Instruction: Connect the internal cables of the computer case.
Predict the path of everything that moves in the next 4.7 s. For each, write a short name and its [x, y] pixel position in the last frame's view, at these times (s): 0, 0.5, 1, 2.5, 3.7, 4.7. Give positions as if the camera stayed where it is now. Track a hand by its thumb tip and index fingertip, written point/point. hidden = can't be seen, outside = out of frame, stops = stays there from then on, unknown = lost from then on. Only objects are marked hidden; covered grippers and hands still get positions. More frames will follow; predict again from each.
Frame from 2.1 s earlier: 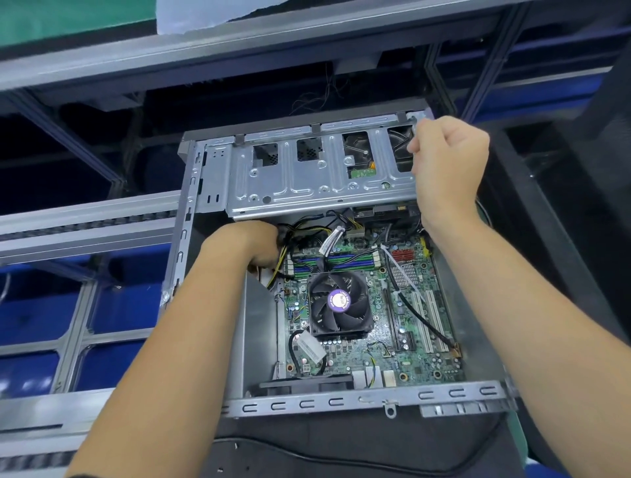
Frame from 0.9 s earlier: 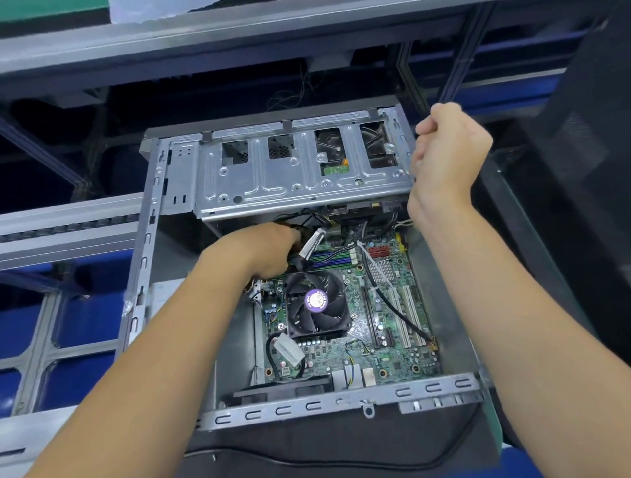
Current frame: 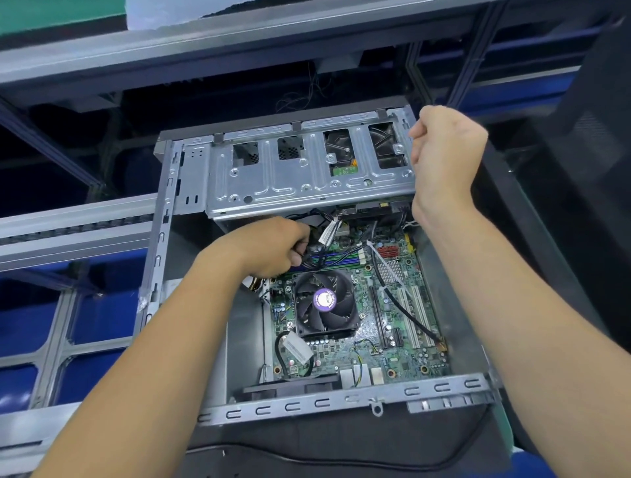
yellow and black power cable bundle: [301, 241] [290, 242] [264, 234] [269, 236] [269, 249] [260, 272]
left hand: [289, 253]/[293, 255] [302, 261]/[294, 250] [268, 311]/[285, 304] [289, 305]/[273, 292] [309, 348]/[303, 365] [311, 251]/[301, 251]
right hand: [417, 129]/[418, 137] [364, 140]/[376, 173] [338, 158]/[354, 186] [331, 168]/[345, 193] [319, 182]/[339, 204] [365, 157]/[365, 172]

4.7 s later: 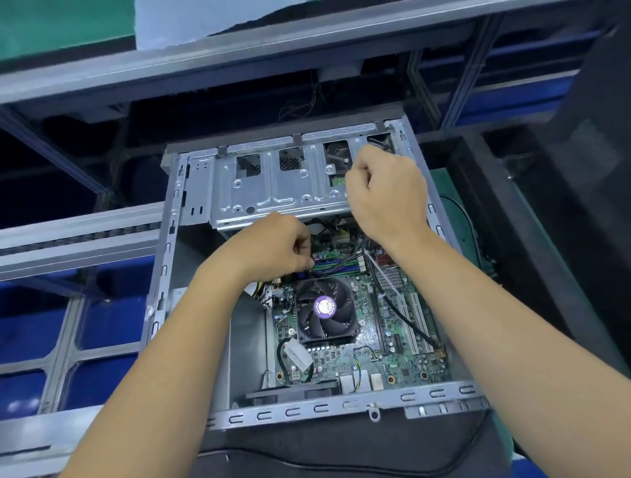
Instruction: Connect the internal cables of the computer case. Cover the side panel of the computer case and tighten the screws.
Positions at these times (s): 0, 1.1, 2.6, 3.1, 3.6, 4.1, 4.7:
translucent white plastic sheet: [202, 18] [202, 18] [202, 18] [202, 18] outside outside [221, 21]
yellow and black power cable bundle: [262, 281] hidden [264, 256] stops
left hand: [311, 260]/[301, 260] [318, 192]/[321, 186] [242, 82]/[240, 60] [234, 53]/[230, 31] [219, 22]/outside [208, 18]/[217, 5] [253, 69]/[242, 97]
right hand: [362, 169]/[362, 184] [363, 176]/[352, 174] [291, 137]/[287, 135] [278, 37]/[274, 16] [275, 19]/[276, 19] outside [332, 95]/[317, 90]

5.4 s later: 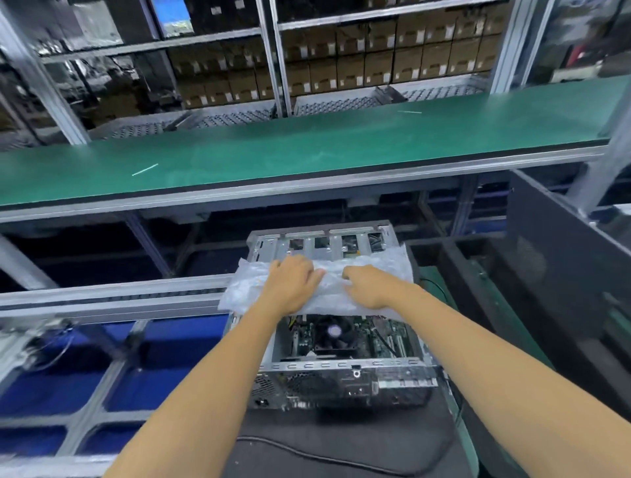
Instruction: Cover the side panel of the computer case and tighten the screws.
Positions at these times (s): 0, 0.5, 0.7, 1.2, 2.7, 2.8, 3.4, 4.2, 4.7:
translucent white plastic sheet: [328, 284] [320, 287] [319, 284] [318, 263] [334, 304] [334, 318] [346, 333] [339, 314] [339, 314]
left hand: [321, 266]/[309, 280] [314, 298]/[303, 259] [304, 293]/[289, 253] [293, 249]/[280, 260] [299, 298]/[296, 279] [299, 297]/[301, 276] [352, 318]/[332, 302] [349, 269]/[343, 280] [438, 244]/[446, 244]
right hand: [350, 283]/[343, 278] [349, 295]/[345, 262] [347, 292]/[346, 260] [336, 242]/[348, 248] [315, 322]/[312, 301] [327, 305]/[321, 300] [342, 334]/[346, 318] [360, 285]/[361, 287] [460, 247]/[454, 249]

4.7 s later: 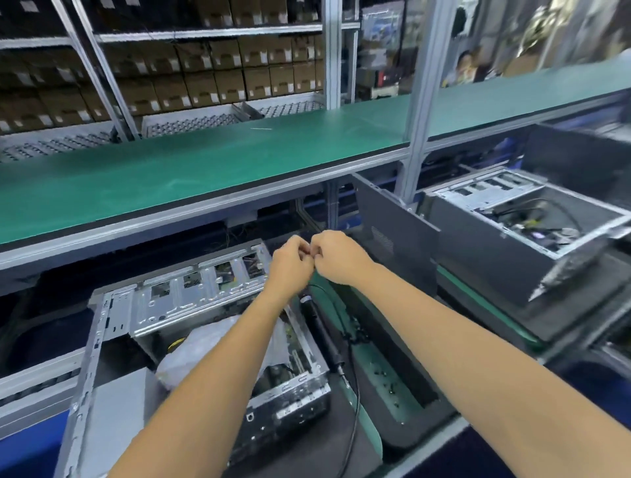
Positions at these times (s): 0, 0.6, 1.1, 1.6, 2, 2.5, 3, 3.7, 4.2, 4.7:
dark gray case side panel: [396, 237] [389, 211] [393, 214] [399, 138] [349, 105] [225, 236] [201, 318] [189, 327] [199, 328] [201, 346]
left hand: [304, 255]/[311, 253] [394, 224]/[396, 220] [394, 221]/[395, 217] [415, 163]/[423, 175] [368, 150]/[361, 153] [245, 256]/[241, 234] [232, 325]/[228, 299] [221, 330]/[212, 321] [151, 352]/[120, 354] [169, 336]/[147, 331]
right hand: [322, 253]/[318, 256] [395, 211]/[403, 195] [396, 201]/[399, 194] [405, 125]/[417, 114] [392, 96]/[404, 90] [290, 243]/[295, 243] [259, 332]/[265, 327] [291, 270]/[294, 274] [264, 269]/[273, 257] [278, 283]/[285, 280]

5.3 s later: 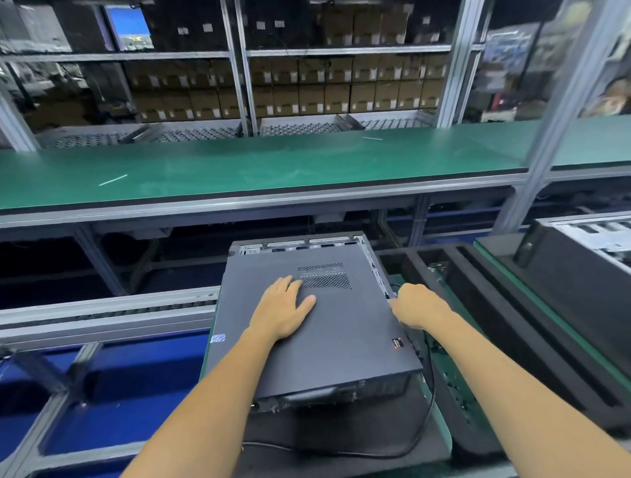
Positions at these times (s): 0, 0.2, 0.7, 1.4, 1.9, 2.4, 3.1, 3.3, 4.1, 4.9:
dark gray case side panel: [311, 315] [308, 318] [319, 313] [318, 310] [315, 302] [314, 302] [308, 298] [307, 295] stops
left hand: [311, 294]/[298, 276] [310, 294]/[298, 279] [250, 294]/[230, 297] [279, 290]/[264, 275] [281, 283]/[268, 269] [280, 277]/[270, 269] [259, 297]/[248, 296] [252, 311]/[233, 310] [270, 376]/[231, 317] [261, 373]/[236, 331]
right hand: [400, 300]/[405, 311] [375, 269]/[386, 277] [293, 409]/[263, 328] [280, 398]/[261, 335] [279, 392]/[270, 318] [291, 379]/[271, 317] [335, 350]/[348, 295] [346, 349]/[369, 296] [375, 360]/[386, 315] [391, 358]/[392, 327]

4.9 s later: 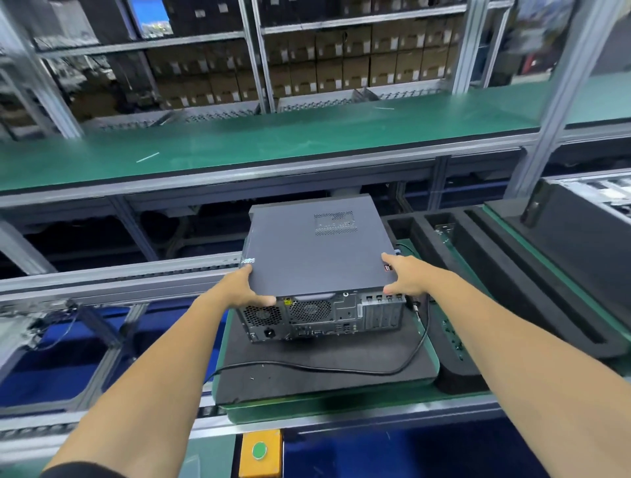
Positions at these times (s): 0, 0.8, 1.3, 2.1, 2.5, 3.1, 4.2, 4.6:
dark gray case side panel: [318, 246] [298, 258] stops
black corded electric screwdriver: hidden [412, 253] [402, 264] [487, 251] [496, 267] [486, 269] [493, 270] [494, 273]
left hand: [273, 300]/[253, 271] [443, 268]/[443, 267] [416, 279]/[395, 272] [458, 238]/[454, 226] [429, 292]/[436, 293] [430, 298]/[432, 298] [446, 298]/[444, 291] [442, 291]/[445, 285]
right hand: [383, 290]/[385, 267] [463, 268]/[456, 274] [453, 248]/[453, 258] [476, 261]/[475, 252] [487, 270]/[483, 268] [480, 275]/[480, 269] [486, 276]/[487, 270] [486, 278]/[485, 273]

